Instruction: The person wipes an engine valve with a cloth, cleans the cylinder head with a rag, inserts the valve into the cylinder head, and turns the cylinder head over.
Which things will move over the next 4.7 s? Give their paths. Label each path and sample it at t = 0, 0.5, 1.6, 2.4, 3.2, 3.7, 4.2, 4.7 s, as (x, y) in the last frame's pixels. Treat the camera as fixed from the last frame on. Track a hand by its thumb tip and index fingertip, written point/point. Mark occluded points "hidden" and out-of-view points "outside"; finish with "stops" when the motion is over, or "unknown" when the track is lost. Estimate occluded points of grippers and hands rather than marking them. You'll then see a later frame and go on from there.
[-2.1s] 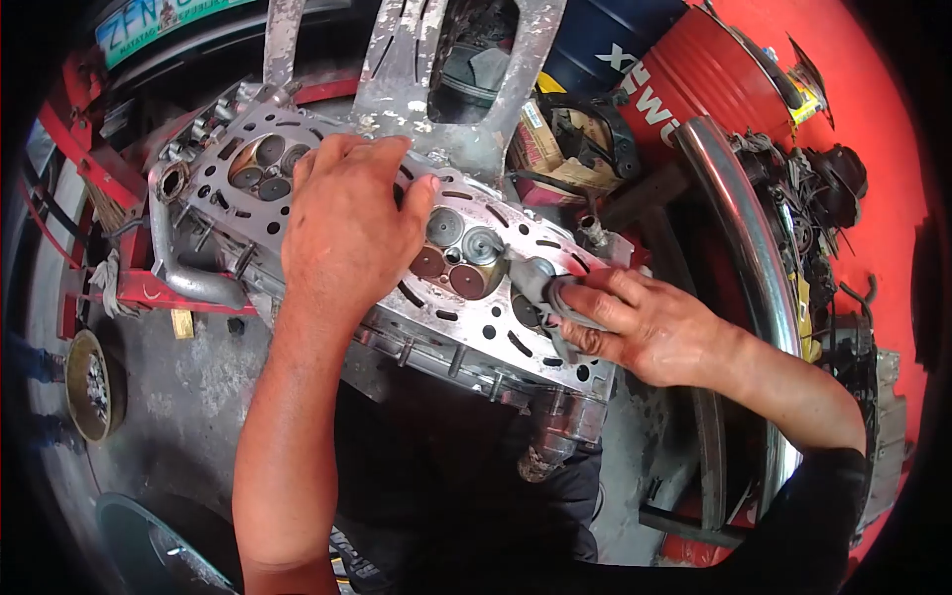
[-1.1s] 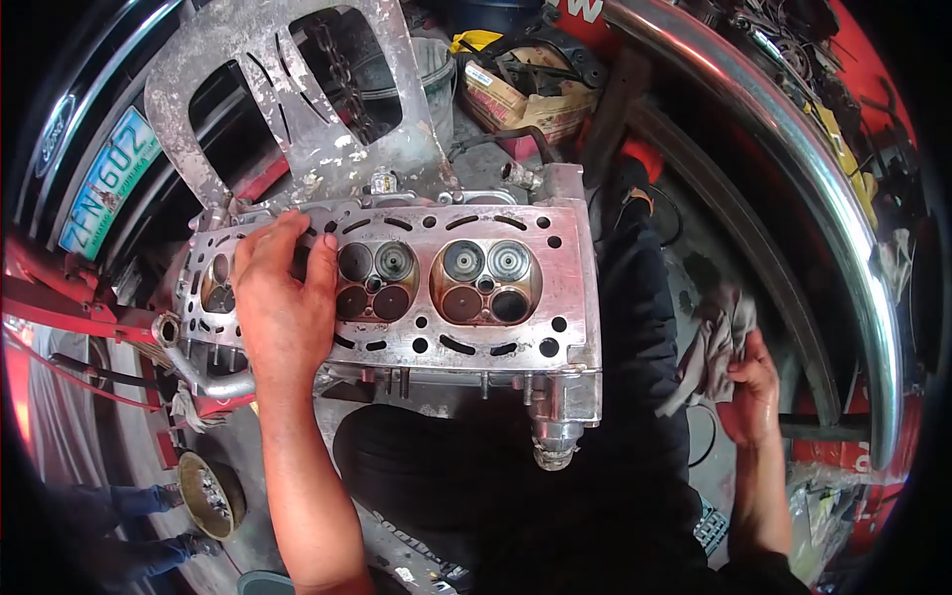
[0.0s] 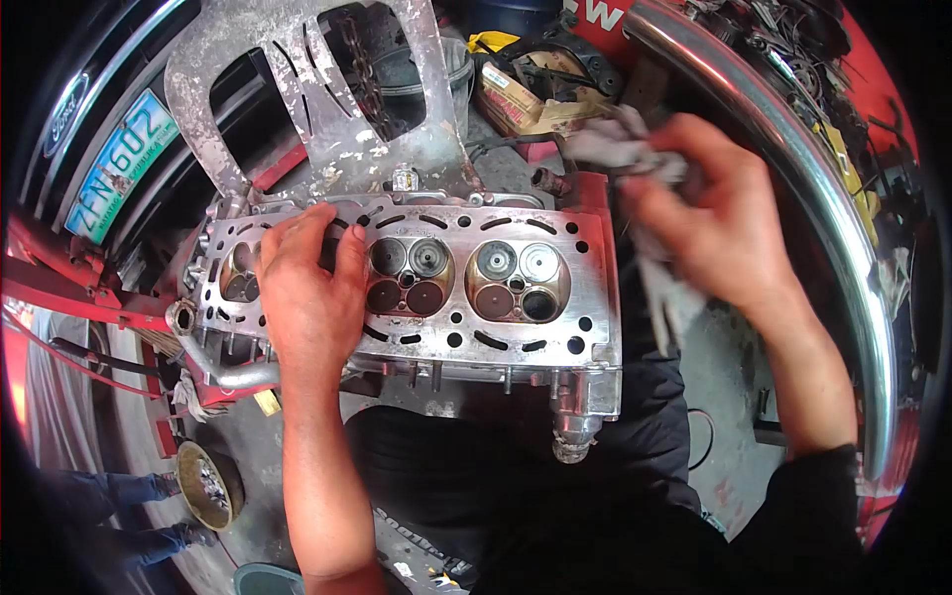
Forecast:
gray rag: (640, 186) (624, 134) (458, 149) (532, 246) (566, 166) (709, 373) (522, 267) (507, 184)
left hand: (350, 234)/(328, 216) (618, 157)/(613, 52) (463, 130)/(459, 120) (350, 244)/(309, 211) (345, 246)/(317, 217) (357, 251)/(329, 214) (356, 251)/(329, 209) (356, 251)/(324, 216)
right hand: (641, 189)/(640, 161) (739, 127)/(668, 88) (598, 268)/(599, 213) (577, 299)/(531, 284) (658, 241)/(620, 237) (735, 352)/(711, 336) (587, 290)/(559, 273) (545, 289)/(535, 280)

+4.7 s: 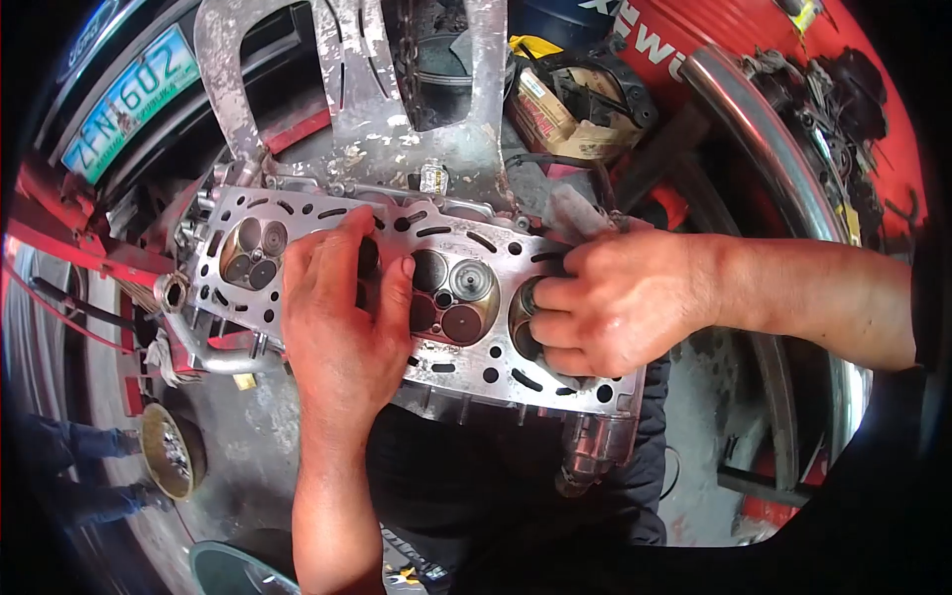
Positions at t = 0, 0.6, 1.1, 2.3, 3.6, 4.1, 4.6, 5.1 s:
gray rag: (573, 223) (586, 295) (616, 318) (660, 335) (586, 321) (677, 303) (580, 325) (732, 400)
right hand: (590, 339)/(582, 328) (632, 315)/(634, 288) (644, 328)/(612, 316) (680, 343)/(641, 307) (616, 380)/(578, 346) (704, 322)/(660, 310) (620, 361)/(595, 346) (735, 376)/(724, 359)

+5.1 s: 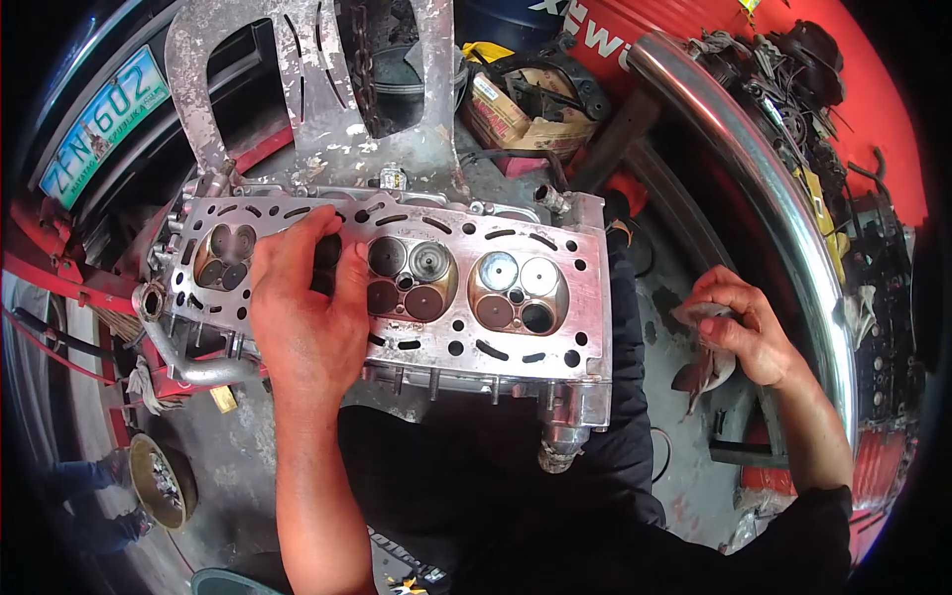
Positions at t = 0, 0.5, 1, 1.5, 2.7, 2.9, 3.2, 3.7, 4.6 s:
gray rag: (705, 354) (553, 287) (709, 390) (687, 443) (677, 409) (675, 411) (682, 420) (672, 460) (663, 450)
left hand: (350, 251)/(330, 214) (348, 250)/(325, 216) (345, 251)/(326, 219) (343, 251)/(328, 217) (500, 339)/(534, 308) (507, 336)/(527, 310) (388, 291)/(408, 250) (322, 333)/(307, 285) (311, 333)/(302, 285)
right hand: (704, 330)/(690, 316) (594, 326)/(542, 307) (735, 361)/(724, 356) (697, 426)/(694, 418) (684, 397)/(682, 384) (685, 399)/(684, 386) (689, 405)/(688, 392) (670, 449)/(672, 446) (653, 449)/(656, 445)

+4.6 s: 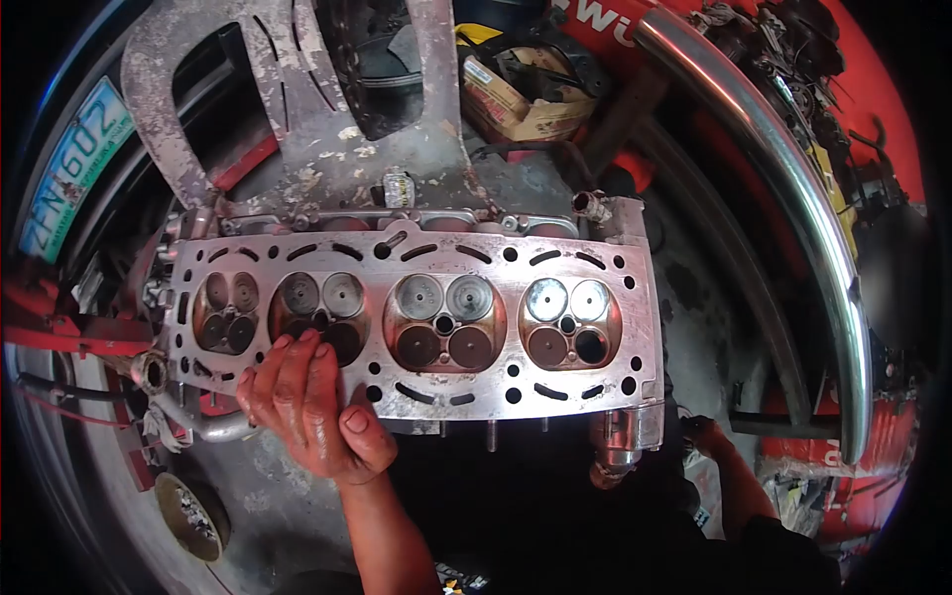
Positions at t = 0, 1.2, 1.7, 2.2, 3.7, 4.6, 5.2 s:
gray rag: (690, 431) (709, 461) (706, 462) (733, 462) (705, 460) hidden hidden
left hand: (349, 407)/(325, 346) (367, 411)/(336, 353) (365, 413)/(336, 355) (367, 410)/(334, 350) (463, 412)/(470, 374) (658, 422)/(636, 323) (587, 404)/(566, 349)
right hand: (680, 431)/(682, 427) (671, 456)/(667, 448) (668, 458)/(666, 449) (679, 438)/(677, 440) (673, 458)/(671, 449) (656, 483)/(659, 470) (661, 471)/(659, 467)

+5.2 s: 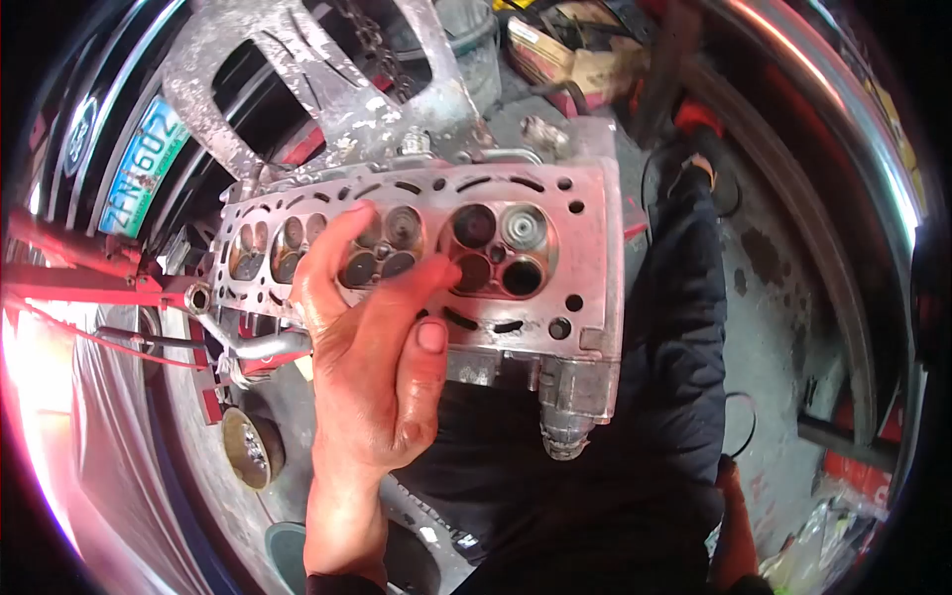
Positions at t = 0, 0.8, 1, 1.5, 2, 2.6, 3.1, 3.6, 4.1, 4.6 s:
gray rag: hidden (632, 227) (501, 255) (547, 245) (755, 470) (806, 521) stops
off-white cloth: hidden hidden hidden hidden hidden hidden hidden (899, 348) (771, 424) (811, 358)
left hand: (435, 321)/(434, 263) (291, 238)/(259, 209) (288, 239)/(259, 212) (287, 242)/(258, 212) (291, 244)/(274, 216) (305, 240)/(283, 220) (298, 244)/(284, 220) (293, 243)/(270, 218) (798, 457)/(824, 444) (752, 552)/(807, 472)
right hand: (709, 468)/(709, 462) (678, 271)/(628, 242) (578, 292)/(515, 282) (582, 264)/(529, 261) (739, 419)/(750, 401) (714, 446)/(726, 427) unknown

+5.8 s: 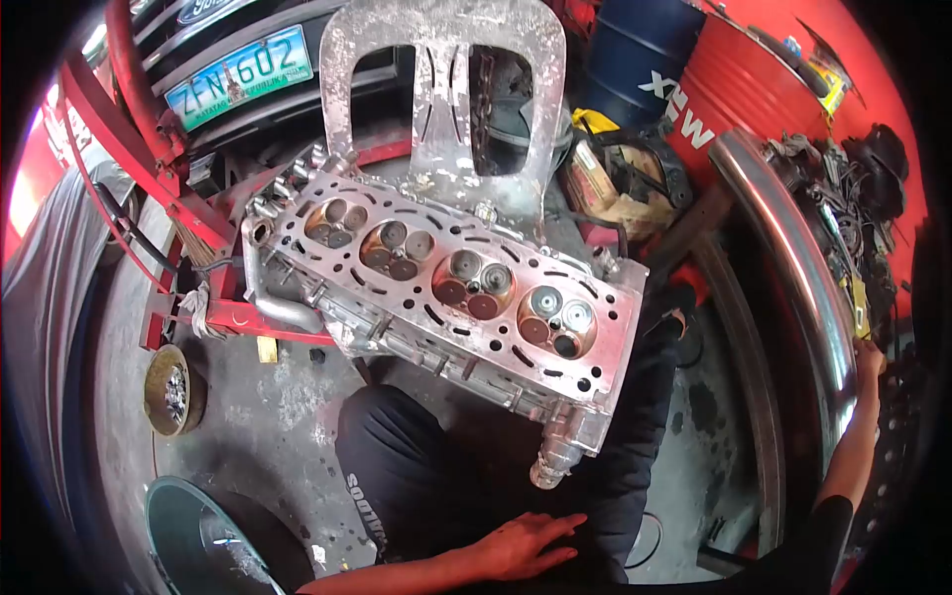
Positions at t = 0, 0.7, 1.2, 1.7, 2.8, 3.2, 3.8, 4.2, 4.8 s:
engine valve: hidden (735, 409) (709, 304) (744, 272) (740, 276) (742, 271) stops
left hand: (571, 553)/(585, 514) (677, 420)/(699, 357) (654, 305)/(667, 254) (705, 277)/(713, 233) (701, 285)/(704, 235) (701, 290)/(706, 239) (698, 289)/(702, 244) (697, 276)/(711, 256) (686, 265)/(706, 261)
right hand: (858, 339)/(858, 343) (695, 414)/(703, 390) (673, 299)/(680, 277) (720, 265)/(725, 249) (715, 271)/(722, 255) (715, 271)/(719, 263) stops

